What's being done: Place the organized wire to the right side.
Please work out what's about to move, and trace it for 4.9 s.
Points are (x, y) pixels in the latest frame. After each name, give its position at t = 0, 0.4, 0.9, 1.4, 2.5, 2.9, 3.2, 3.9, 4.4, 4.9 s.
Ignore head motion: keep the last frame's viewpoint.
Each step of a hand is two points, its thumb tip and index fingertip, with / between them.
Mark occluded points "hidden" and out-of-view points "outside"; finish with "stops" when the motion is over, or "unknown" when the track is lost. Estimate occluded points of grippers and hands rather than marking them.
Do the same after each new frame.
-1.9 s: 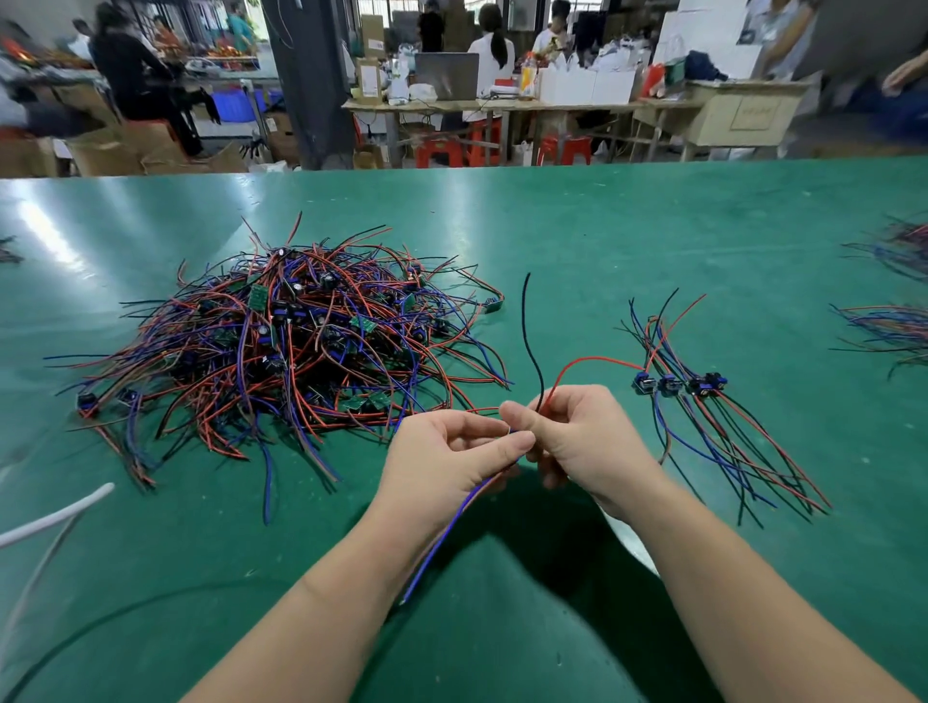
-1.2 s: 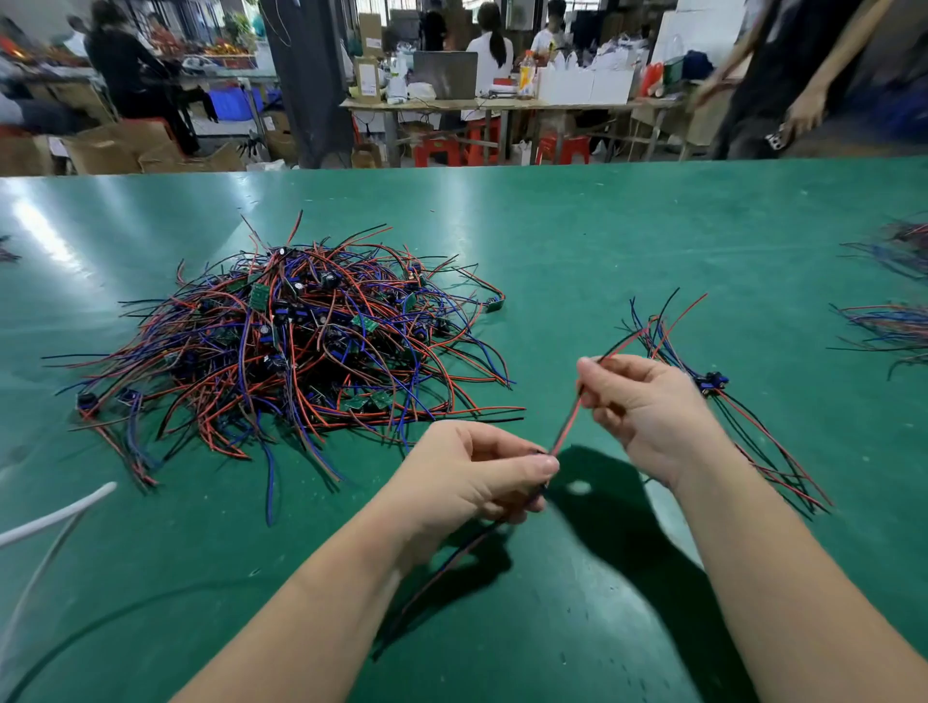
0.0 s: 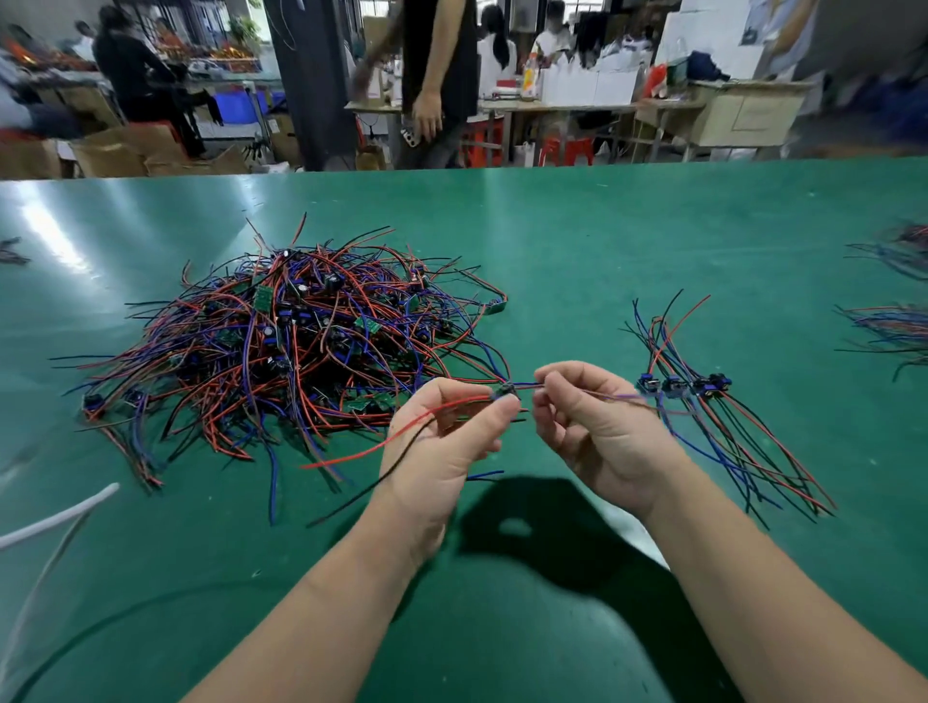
small circuit board with red, black and blue wires: (503, 391) (544, 422) (540, 463) (533, 492) (649, 384) stops
small circuit board with red, black and blue wires: hidden hidden hidden hidden hidden (410, 436) (410, 388) (527, 384) (527, 408) (528, 428)
left hand: (525, 411)/(494, 399) (533, 413)/(529, 412) (546, 455)/(541, 461) (543, 485)/(528, 480) (457, 436)/(461, 404) (448, 421)/(445, 417) (438, 383)/(446, 379) (481, 391)/(499, 402) (533, 429)/(523, 400) (540, 432)/(537, 450)
right hand: (545, 388)/(542, 382) (536, 392)/(535, 359) (538, 384)/(532, 387) (615, 343)/(587, 361) (635, 401)/(653, 399) (503, 432)/(494, 402) (564, 403)/(534, 388) (542, 377)/(523, 371) (532, 387)/(531, 396) (525, 402)/(526, 402)

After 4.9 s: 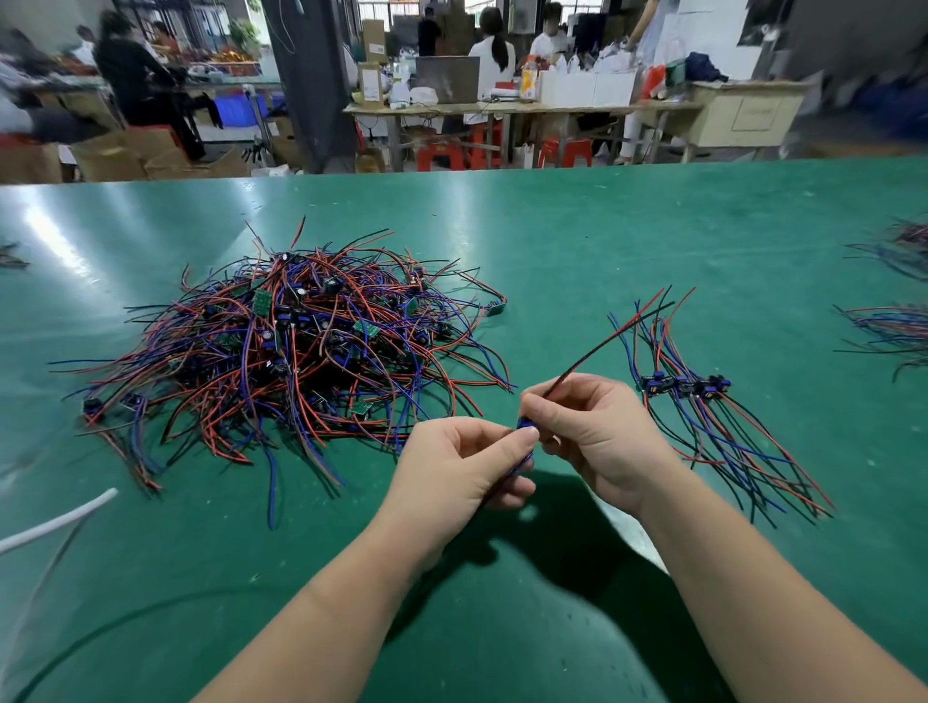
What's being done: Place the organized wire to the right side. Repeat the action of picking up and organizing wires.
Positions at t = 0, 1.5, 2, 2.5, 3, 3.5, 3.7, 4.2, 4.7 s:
small circuit board with red, black and blue wires: (525, 431) (493, 387) (545, 419) (542, 488) (516, 449) (628, 379) (628, 386) (642, 393) (642, 389)
left hand: (537, 434)/(534, 452) (484, 391)/(502, 391) (532, 438)/(533, 430) (560, 481)/(551, 484) (515, 436)/(514, 445) (470, 429)/(490, 420) (459, 431)/(468, 411) (451, 428)/(456, 411) (436, 426)/(436, 428)
right hand: (522, 405)/(524, 405) (497, 452)/(511, 422) (547, 382)/(533, 376) (562, 392)/(561, 382) (532, 393)/(530, 390) (616, 371)/(623, 371) (645, 396)/(636, 393) (658, 402)/(639, 382) (547, 408)/(531, 402)

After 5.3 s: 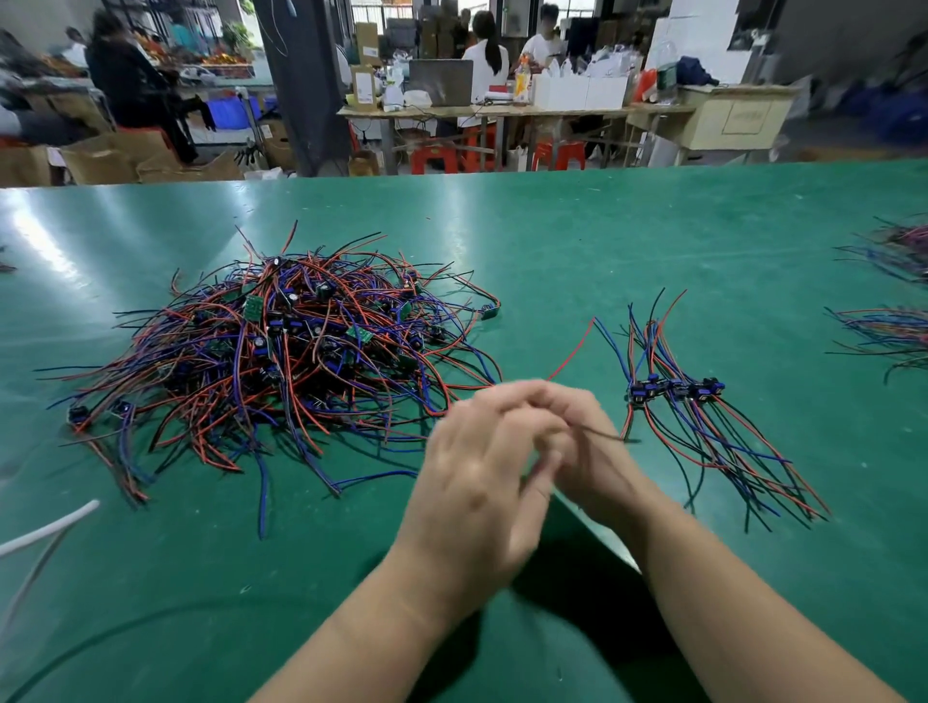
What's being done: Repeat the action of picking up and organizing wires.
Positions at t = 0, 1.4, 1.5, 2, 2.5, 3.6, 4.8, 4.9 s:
small circuit board with short red and black wires: (510, 420) (450, 380) (463, 390) (461, 394) (505, 184) (537, 304) stops
small circuit board with red, black and blue wires: hidden hidden hidden hidden hidden (480, 437) (508, 463) (520, 481)
left hand: (548, 452)/(555, 420) (463, 378)/(445, 372) (478, 387)/(457, 379) (470, 407)/(458, 392) (435, 412)/(419, 355) (473, 437)/(466, 428) (521, 447)/(518, 463) (534, 464)/(526, 480)
right hand: (494, 420)/(477, 415) (510, 412)/(522, 352) (503, 414)/(509, 356) (588, 313)/(577, 308) (546, 115)/(542, 99) (486, 431)/(480, 442) (546, 374)/(548, 375) (580, 358)/(588, 356)

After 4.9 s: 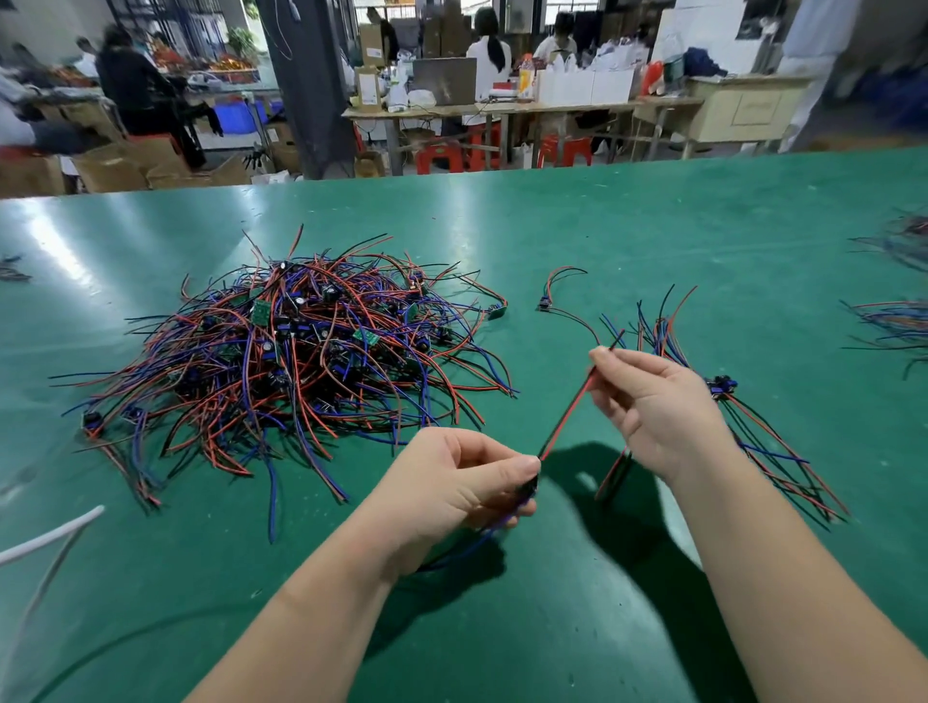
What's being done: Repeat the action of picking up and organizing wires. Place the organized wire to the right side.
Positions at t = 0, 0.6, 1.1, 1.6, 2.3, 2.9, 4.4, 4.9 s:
small circuit board with red, black and blue wires: (528, 483) (516, 470) (487, 398) (523, 415) (530, 481) (540, 437) hidden (637, 400)
small circuit board with red, black and blue wires: hidden hidden hidden hidden hidden hidden (469, 358) (451, 368)
left hand: (542, 467)/(534, 482) (527, 447)/(547, 456) (496, 409)/(475, 406) (520, 434)/(524, 408) (548, 478)/(532, 479) (474, 430)/(488, 416) (451, 383)/(455, 360) (445, 377)/(455, 377)
right hand: (588, 358)/(595, 356) (648, 326)/(611, 341) (511, 418)/(511, 411) (533, 391)/(523, 385) (619, 350)/(619, 355) (555, 400)/(548, 403) (548, 379)/(538, 358) (494, 432)/(496, 444)

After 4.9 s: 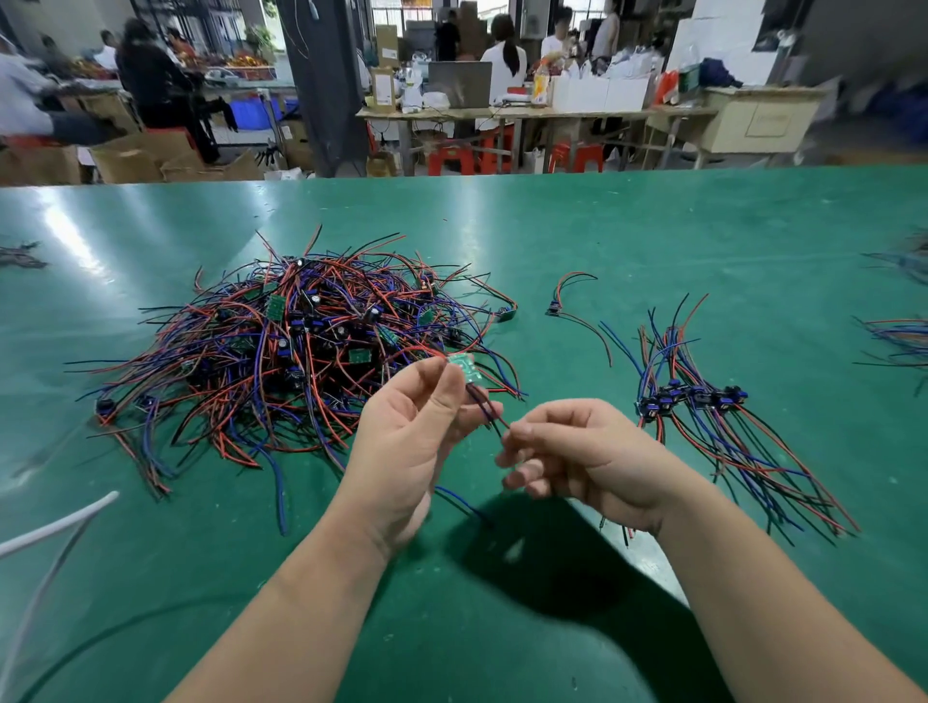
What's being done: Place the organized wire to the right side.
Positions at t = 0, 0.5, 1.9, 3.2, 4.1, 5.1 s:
small circuit board with red, black and blue wires: (464, 368) (500, 448) (504, 427) (523, 429) (547, 474) (620, 420)
left hand: (459, 377)/(468, 377) (537, 463)/(490, 458) (525, 429)/(505, 423) (533, 439)/(507, 417) (554, 492)/(545, 481) (403, 410)/(400, 380)
right hand: (504, 433)/(505, 445) (499, 442)/(495, 445) (523, 436)/(520, 416) (525, 413)/(510, 407) (638, 360)/(642, 347) (597, 414)/(601, 431)

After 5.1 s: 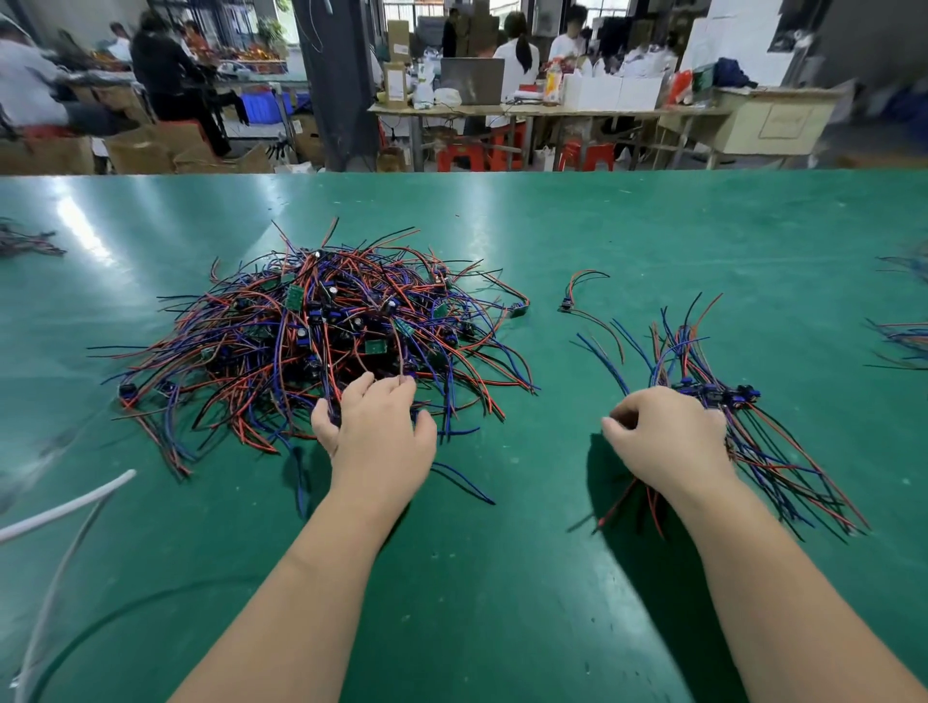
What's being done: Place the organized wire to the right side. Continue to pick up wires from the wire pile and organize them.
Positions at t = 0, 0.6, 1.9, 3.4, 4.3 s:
small circuit board with red, black and blue wires: (632, 416) hidden (652, 410) hidden hidden
small circuit board with red, black and blue wires: hidden (535, 371) (486, 366) (563, 507) (574, 402)
left hand: (417, 401)/(415, 372) (566, 489)/(591, 492) (503, 374)/(534, 377) (585, 514)/(573, 526) (583, 457)/(576, 435)
right hand: (609, 409)/(612, 427) (567, 386)/(543, 368) (531, 418)/(517, 399) (648, 343)/(626, 359) (579, 372)/(576, 371)

